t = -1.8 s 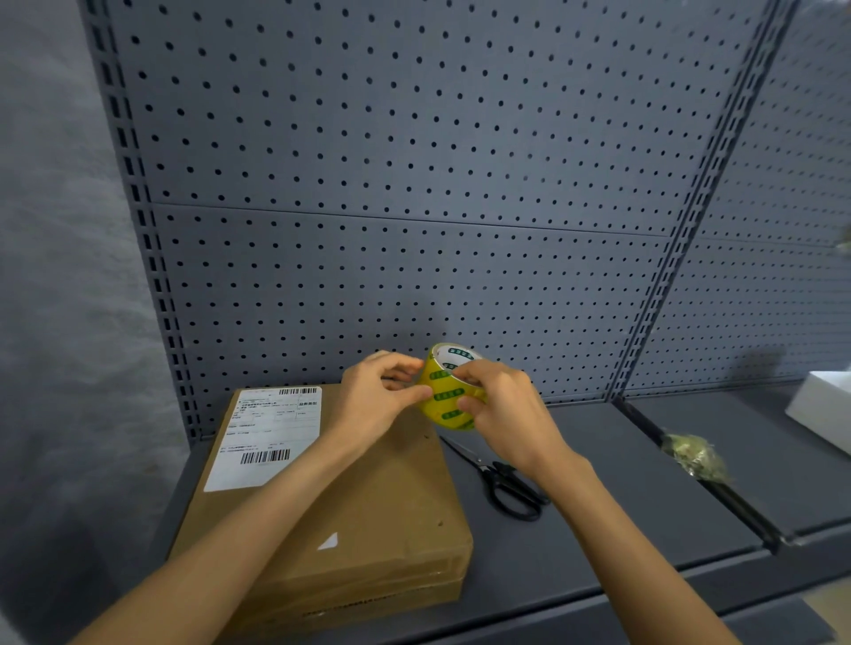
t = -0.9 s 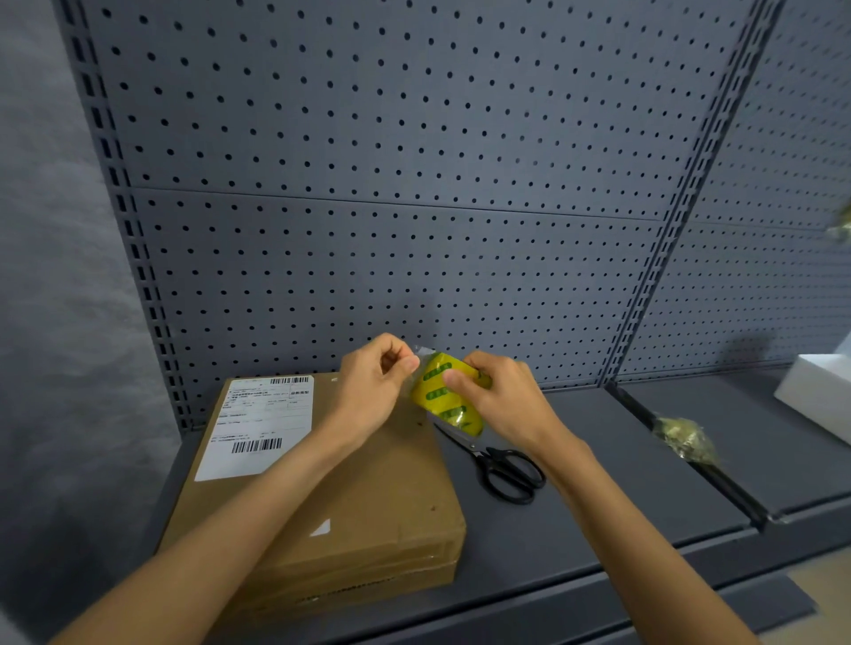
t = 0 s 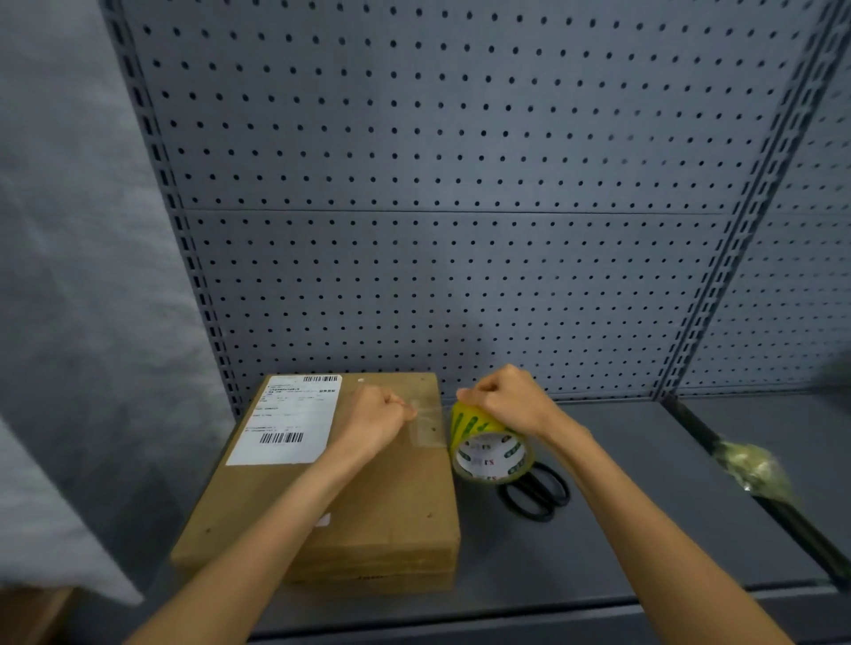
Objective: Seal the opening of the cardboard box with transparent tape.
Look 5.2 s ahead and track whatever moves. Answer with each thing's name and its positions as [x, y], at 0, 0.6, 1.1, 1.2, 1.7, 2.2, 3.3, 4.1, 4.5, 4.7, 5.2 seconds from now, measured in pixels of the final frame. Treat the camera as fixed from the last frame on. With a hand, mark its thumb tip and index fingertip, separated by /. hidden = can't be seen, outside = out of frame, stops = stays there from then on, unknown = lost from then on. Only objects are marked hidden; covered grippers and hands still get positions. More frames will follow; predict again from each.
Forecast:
yellow roll of transparent tape: [489, 444] [488, 453] [489, 452] [487, 454] [476, 450] [474, 450] [478, 460] [489, 456] [485, 454] [485, 453] [495, 450]
black-handled scissors: [528, 487] [528, 487] [528, 487] [528, 487] [528, 487] [528, 487] [528, 487] [541, 474] [549, 442] [545, 445] [521, 529]
left hand: [413, 407]/[407, 418] [407, 413]/[401, 401] [427, 432]/[411, 408] [431, 447]/[417, 413] [417, 424]/[424, 390] [413, 425]/[418, 391] [395, 414]/[389, 409] [478, 428]/[474, 422] [473, 424]/[477, 417] [475, 423]/[482, 413] [498, 419]/[489, 425]
right hand: [456, 389]/[498, 407] [452, 400]/[490, 415] [452, 400]/[492, 414] [450, 403]/[488, 414] [470, 402]/[462, 396] [468, 413]/[461, 402] [470, 428]/[465, 399] [547, 472]/[565, 482] [551, 453]/[574, 464] [536, 455]/[554, 461] [500, 536]/[524, 555]

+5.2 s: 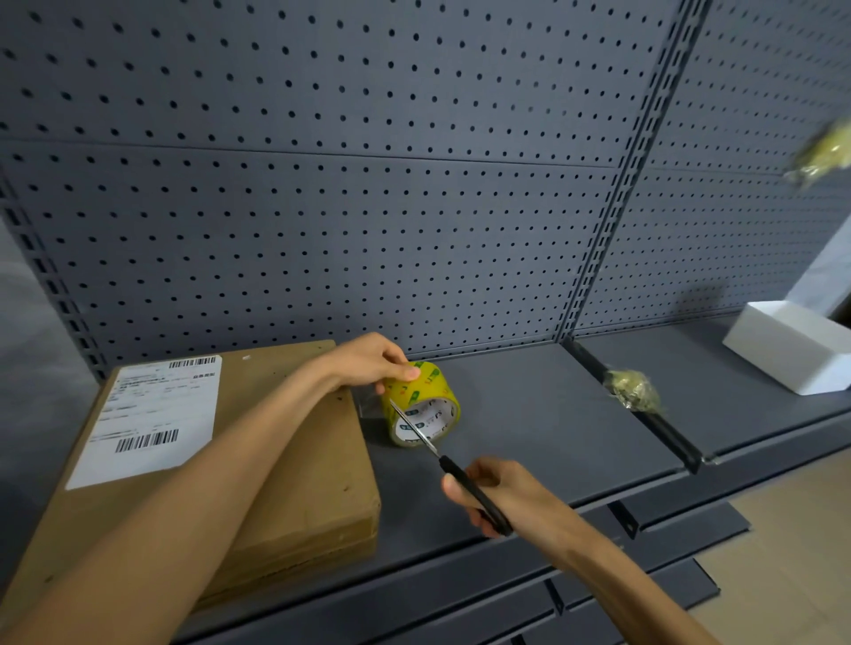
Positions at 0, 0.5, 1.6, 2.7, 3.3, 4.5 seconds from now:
yellow roll of transparent tape: [422, 403] [422, 402] [428, 388] [427, 359] [429, 370] [428, 368]
black-handled scissors: [453, 472] [428, 469] [423, 453] [432, 437] [449, 427] [451, 439]
left hand: [423, 373]/[414, 380] [424, 373]/[415, 378] [420, 361]/[414, 370] [422, 358]/[409, 350] [424, 365]/[421, 352] [305, 388]/[304, 370]
right hand: [433, 482]/[455, 496] [422, 461]/[431, 502] [410, 460]/[429, 484] [410, 456]/[455, 465] [437, 445]/[465, 432] [352, 389]/[341, 420]

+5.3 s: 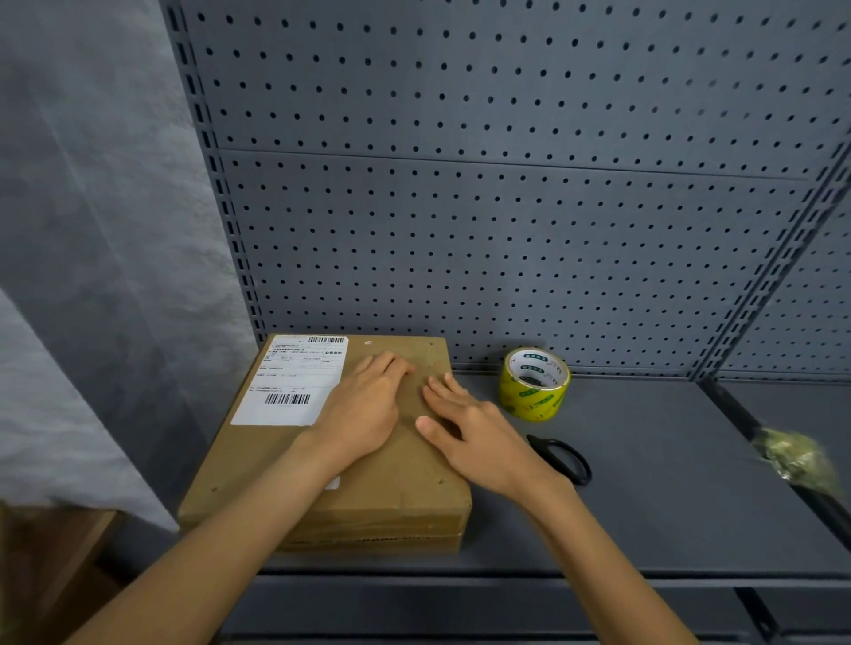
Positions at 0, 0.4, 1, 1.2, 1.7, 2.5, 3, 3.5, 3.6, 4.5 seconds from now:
left hand: [383, 385]/[412, 361] [380, 388]/[407, 363] [385, 384]/[408, 363] [385, 383]/[407, 364] [405, 377]/[424, 357] [411, 364]/[421, 342] [403, 363]/[408, 341] [413, 363]/[437, 340] [411, 364]/[435, 342] [444, 386]/[444, 363]
right hand: [417, 415]/[422, 377] [406, 419]/[425, 372] [411, 424]/[451, 372] [422, 423]/[445, 394] [430, 400]/[465, 347] [444, 375]/[448, 333] [437, 384]/[430, 352] [439, 390]/[441, 354] [438, 389]/[446, 349] [517, 383]/[521, 371]

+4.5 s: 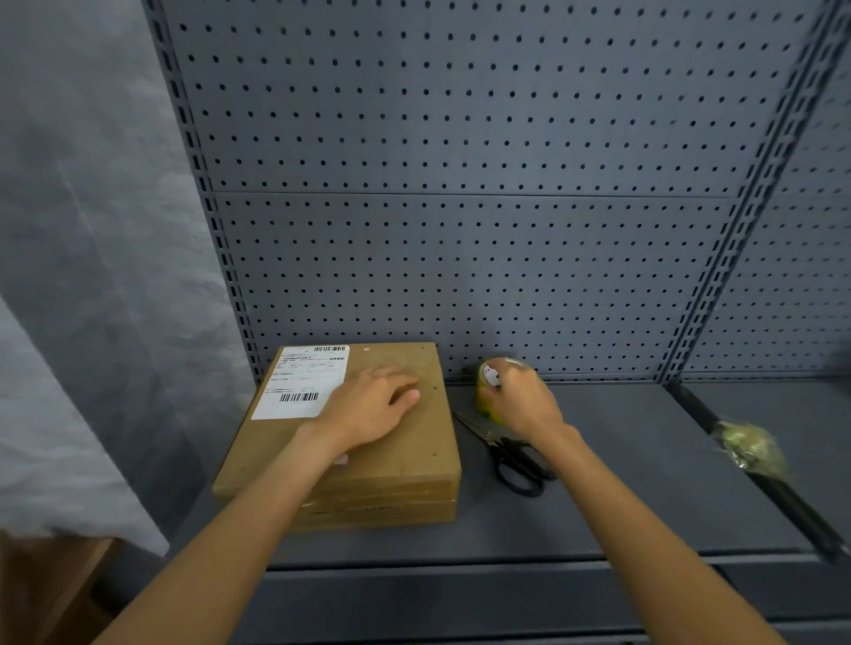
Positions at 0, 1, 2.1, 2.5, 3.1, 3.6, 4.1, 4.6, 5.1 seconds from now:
yellow roll of transparent tape: [499, 388] [490, 378] [487, 468] [440, 541] stops
left hand: [417, 390]/[418, 369] [466, 366]/[470, 347] [461, 349]/[459, 355] [431, 426]/[429, 424] [435, 417]/[433, 418] [434, 427]/[434, 427] [441, 429]/[440, 431] [442, 430]/[437, 414] [412, 416]/[431, 428]
right hand: [486, 386]/[491, 375] [482, 404]/[487, 389] [465, 426]/[483, 464] [427, 506]/[416, 523] [415, 479]/[422, 508] [426, 479]/[431, 503] [429, 481]/[428, 506] [429, 485]/[427, 510] [430, 485]/[425, 514]

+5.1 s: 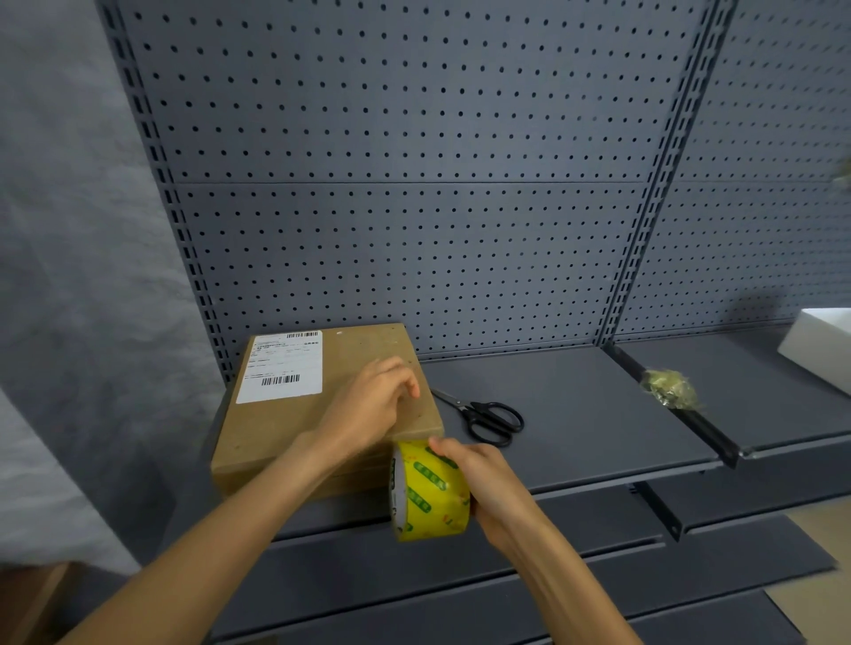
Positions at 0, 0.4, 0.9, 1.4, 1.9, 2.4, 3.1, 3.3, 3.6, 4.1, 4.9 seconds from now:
yellow roll of transparent tape: [429, 489] [429, 488] [427, 487] [436, 555] [434, 547] [429, 548] [434, 540] [434, 548] [436, 553] [432, 549] [428, 556]
black-handled scissors: [480, 418] [480, 418] [480, 418] [480, 418] [480, 418] [480, 418] [480, 418] [480, 418] [480, 418] [466, 412] [515, 444]
left hand: [398, 385]/[416, 394] [420, 404]/[432, 394] [417, 406]/[433, 381] [433, 429]/[437, 385] [434, 431]/[438, 380] [428, 437]/[432, 385] [391, 466]/[387, 469] [398, 499]/[419, 519] [416, 520]/[425, 527] [412, 518]/[421, 526] [430, 508]/[402, 492]
right hand: [424, 438]/[422, 463] [425, 437]/[413, 459] [430, 454]/[414, 483] [421, 490]/[420, 523] [419, 483]/[421, 507] [409, 492]/[402, 519] [414, 486]/[409, 512] [415, 490]/[405, 521] [421, 492]/[409, 532] [488, 412]/[494, 420] [504, 461]/[563, 448]

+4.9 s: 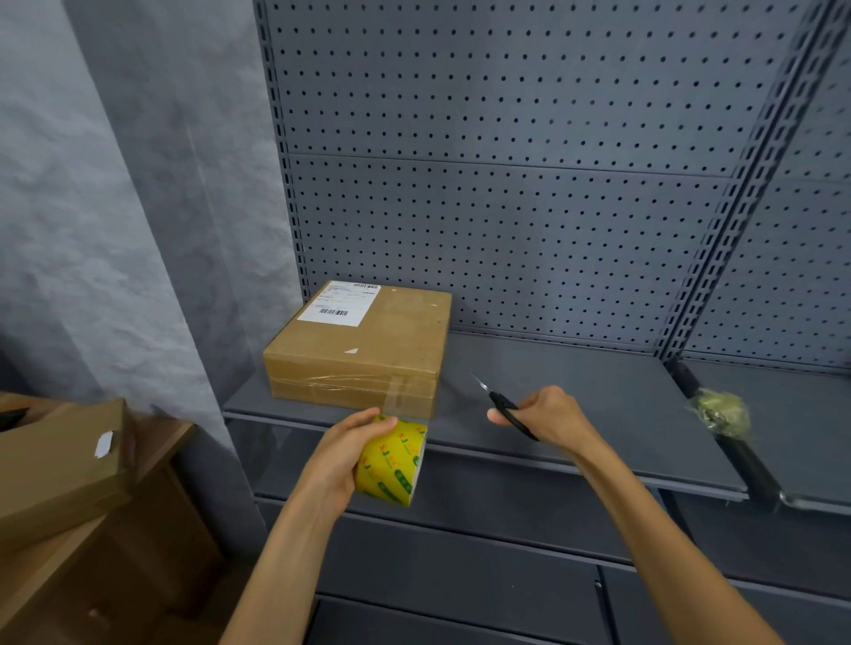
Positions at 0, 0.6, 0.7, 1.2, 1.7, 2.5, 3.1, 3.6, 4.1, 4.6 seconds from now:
black-handled scissors: [505, 407] [487, 426] [482, 425] [477, 417] [476, 416] [476, 415] [477, 426] [493, 432] [464, 419] [461, 418]
left hand: [399, 421]/[388, 410] [402, 422]/[396, 406] [403, 423]/[397, 409] [399, 421]/[395, 408] [404, 420]/[397, 408] [406, 413]/[399, 420] [397, 416]/[389, 418] [399, 422]/[393, 425] [397, 422]/[397, 425] [395, 420]/[393, 419]
right hand: [484, 413]/[540, 414] [480, 441]/[512, 446] [473, 436]/[505, 446] [473, 426]/[490, 435] [473, 424]/[490, 433] [471, 422]/[491, 432] [472, 438]/[499, 444] [488, 441]/[516, 445] [457, 430]/[485, 436] [454, 431]/[480, 435]

